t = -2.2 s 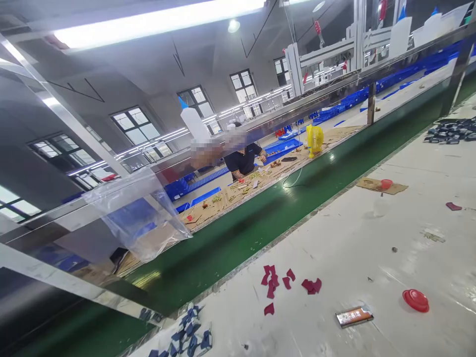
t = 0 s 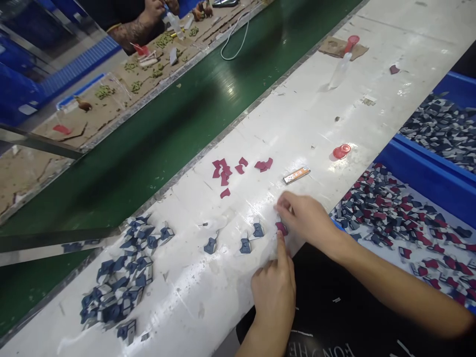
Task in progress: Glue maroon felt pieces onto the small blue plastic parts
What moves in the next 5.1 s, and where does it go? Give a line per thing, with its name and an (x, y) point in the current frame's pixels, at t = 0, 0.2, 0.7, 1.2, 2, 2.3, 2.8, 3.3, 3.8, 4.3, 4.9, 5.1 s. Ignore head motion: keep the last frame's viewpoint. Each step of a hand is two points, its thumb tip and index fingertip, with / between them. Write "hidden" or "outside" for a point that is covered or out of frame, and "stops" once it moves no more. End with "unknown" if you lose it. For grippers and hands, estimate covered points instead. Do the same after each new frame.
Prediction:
blue plastic part with maroon felt: (280, 228) (281, 229) (280, 211) (276, 209) stops
small blue plastic part: (258, 230) (258, 230) (258, 230) (258, 230) (274, 235) stops
maroon felt piece: (269, 163) (268, 168) (268, 182) (306, 211) (282, 234) (278, 237) stops
left hand: (280, 252)/(278, 232) (277, 239)/(279, 238) (274, 223)/(279, 224) (275, 233)/(272, 223) (276, 241)/(271, 235) (277, 242)/(272, 236) (277, 242)/(273, 237) (276, 258)/(279, 243) (276, 260)/(277, 245) (275, 262)/(277, 244) (270, 260)/(269, 240) (272, 261)/(270, 241)
right hand: (276, 204)/(278, 208) (261, 170)/(265, 168) (266, 183)/(274, 185) (298, 214)/(309, 214) (279, 229)/(285, 242) (276, 233)/(282, 244) (275, 231)/(285, 244) (272, 230)/(282, 241) (270, 229)/(280, 242) (270, 226)/(281, 239) (275, 232)/(286, 244) (276, 231)/(286, 244)

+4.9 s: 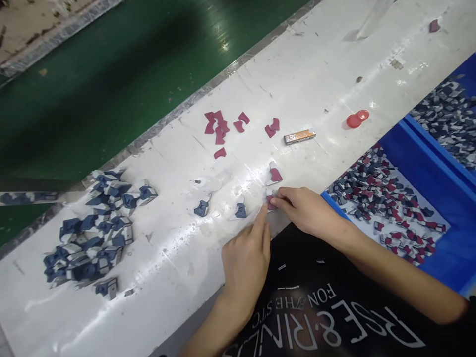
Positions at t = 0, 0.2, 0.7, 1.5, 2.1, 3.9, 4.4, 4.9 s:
small blue plastic part: (271, 202) (270, 201) (265, 193) (261, 194) (263, 195) (255, 190) stops
small blue plastic part: (241, 209) (241, 209) (241, 209) (241, 209) (241, 209) hidden hidden (270, 214)
maroon felt piece: (271, 203) (270, 201) (265, 197) (258, 191) (261, 194) (256, 191) stops
maroon felt piece: (269, 131) (269, 131) (269, 131) (269, 131) (269, 131) hidden hidden (290, 203)
left hand: (264, 225)/(265, 207) (267, 226)/(266, 207) (266, 229)/(270, 214) (263, 231)/(271, 214) (265, 227)/(270, 210) unknown
right hand: (272, 199)/(283, 211) (273, 198)/(283, 211) (268, 197)/(285, 207) (268, 199)/(278, 212) (277, 208)/(291, 215) unknown

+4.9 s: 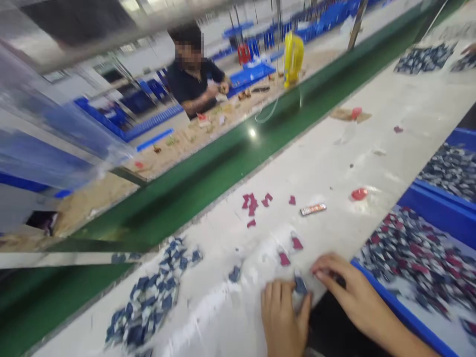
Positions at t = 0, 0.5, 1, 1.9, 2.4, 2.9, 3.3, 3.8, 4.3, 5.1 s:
small blue plastic part: (300, 285) (302, 279) (300, 277) (299, 274) (300, 275) (308, 282) (307, 282) (306, 281) (308, 281) (328, 271)
maroon felt piece: (315, 272) (306, 279) (301, 278) (301, 276) (302, 276) (307, 289) (308, 286) (308, 287) (310, 285) (324, 275)
left hand: (301, 293)/(299, 292) (305, 287)/(300, 284) (307, 283)/(300, 286) (308, 284)/(301, 287) (308, 285)/(301, 285) (316, 294)/(311, 297) (311, 285)/(309, 310) (308, 279)/(309, 307) (309, 281)/(312, 303) (320, 282)/(319, 294)
right hand: (315, 269)/(311, 275) (302, 275)/(305, 276) (300, 276)/(306, 280) (299, 276)/(305, 276) (298, 277)/(306, 275) (303, 278)/(320, 298) (304, 274)/(323, 302) (305, 273)/(320, 300) (308, 270)/(325, 299) (322, 262)/(337, 286)

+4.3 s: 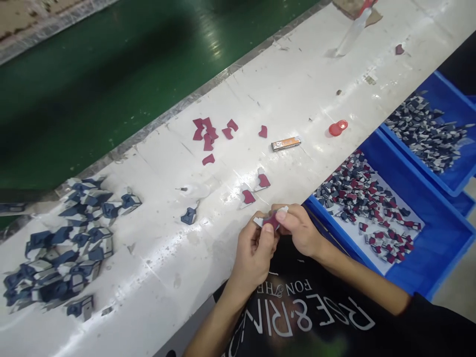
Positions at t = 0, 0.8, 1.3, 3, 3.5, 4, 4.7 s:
blue plastic part with maroon felt: (263, 180) (263, 180) (266, 180) (347, 216) hidden hidden hidden
small blue plastic part: (248, 196) (248, 196) (248, 183) (341, 215) hidden hidden hidden
small blue plastic part: (271, 219) (292, 208) (309, 204) (346, 219) hidden hidden hidden
small blue plastic part: (189, 215) (189, 215) (189, 215) (189, 215) (189, 215) (189, 215) (220, 212)
small blue plastic part: hidden hidden hidden hidden hidden (129, 205) (224, 181)
maroon felt piece: (248, 197) (248, 197) (248, 184) hidden hidden hidden hidden
maroon felt piece: (271, 222) (288, 211) (306, 207) (345, 222) hidden hidden hidden
clear glue bottle: (202, 187) (202, 187) (202, 187) (202, 187) (202, 187) (193, 199) (276, 182)
left hand: (272, 219)/(271, 236) (282, 218)/(278, 227) (274, 184)/(262, 169) (340, 244)/(357, 234) (194, 234)/(192, 223) (167, 207)/(141, 198) (246, 213)/(243, 192)
right hand: (273, 210)/(284, 232) (289, 200)/(296, 219) (307, 194)/(308, 216) (342, 203)/(344, 205) unknown

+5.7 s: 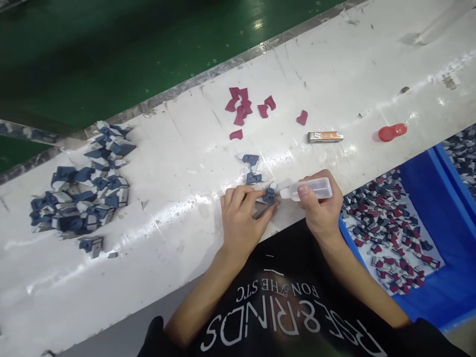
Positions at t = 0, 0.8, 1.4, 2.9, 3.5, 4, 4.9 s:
small blue plastic part: (268, 196) (270, 192) (270, 192) (279, 185) stops
small blue plastic part: (254, 178) (254, 178) (254, 178) (254, 176) (264, 197) stops
clear glue bottle: (311, 189) (303, 193) (313, 195) (322, 182) (302, 200) (299, 200) (303, 190)
left hand: (275, 201)/(266, 195) (277, 200)/(267, 195) (278, 199)/(268, 194) (249, 184)/(254, 171) (270, 205)/(262, 199) stops
right hand: (297, 184)/(304, 190) (290, 188)/(301, 194) (297, 188)/(312, 198) (313, 173)/(315, 183) (287, 194)/(294, 198) (285, 195)/(293, 200) (290, 182)/(299, 191)

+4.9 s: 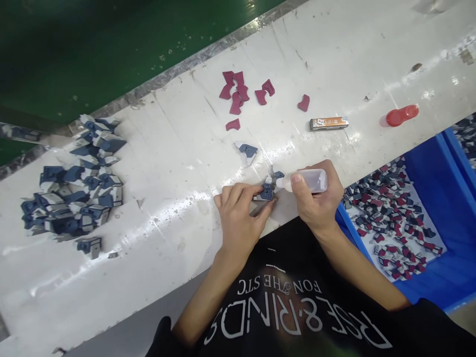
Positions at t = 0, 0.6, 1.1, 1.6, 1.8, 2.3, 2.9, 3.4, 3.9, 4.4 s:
small blue plastic part: (266, 191) (266, 190) (260, 180) stops
small blue plastic part: (248, 151) (248, 151) (248, 151) (242, 188) (274, 210) (274, 204) stops
clear glue bottle: (306, 181) (303, 189) (329, 175) (326, 182) (325, 191) (315, 200) (315, 204) (319, 194) (314, 195) (313, 200)
left hand: (271, 199)/(264, 193) (274, 197)/(264, 192) (257, 179)/(250, 166) (249, 193)/(255, 179) (264, 220)/(278, 204) (277, 210)/(273, 204) stops
right hand: (292, 174)/(302, 182) (286, 185)/(297, 188) (323, 164)/(323, 178) (316, 175)/(317, 183) (312, 184)/(316, 188) (298, 196)/(308, 198) (295, 202)/(310, 204) (301, 190)/(313, 193) (296, 192)/(309, 193) (299, 197)/(308, 194)

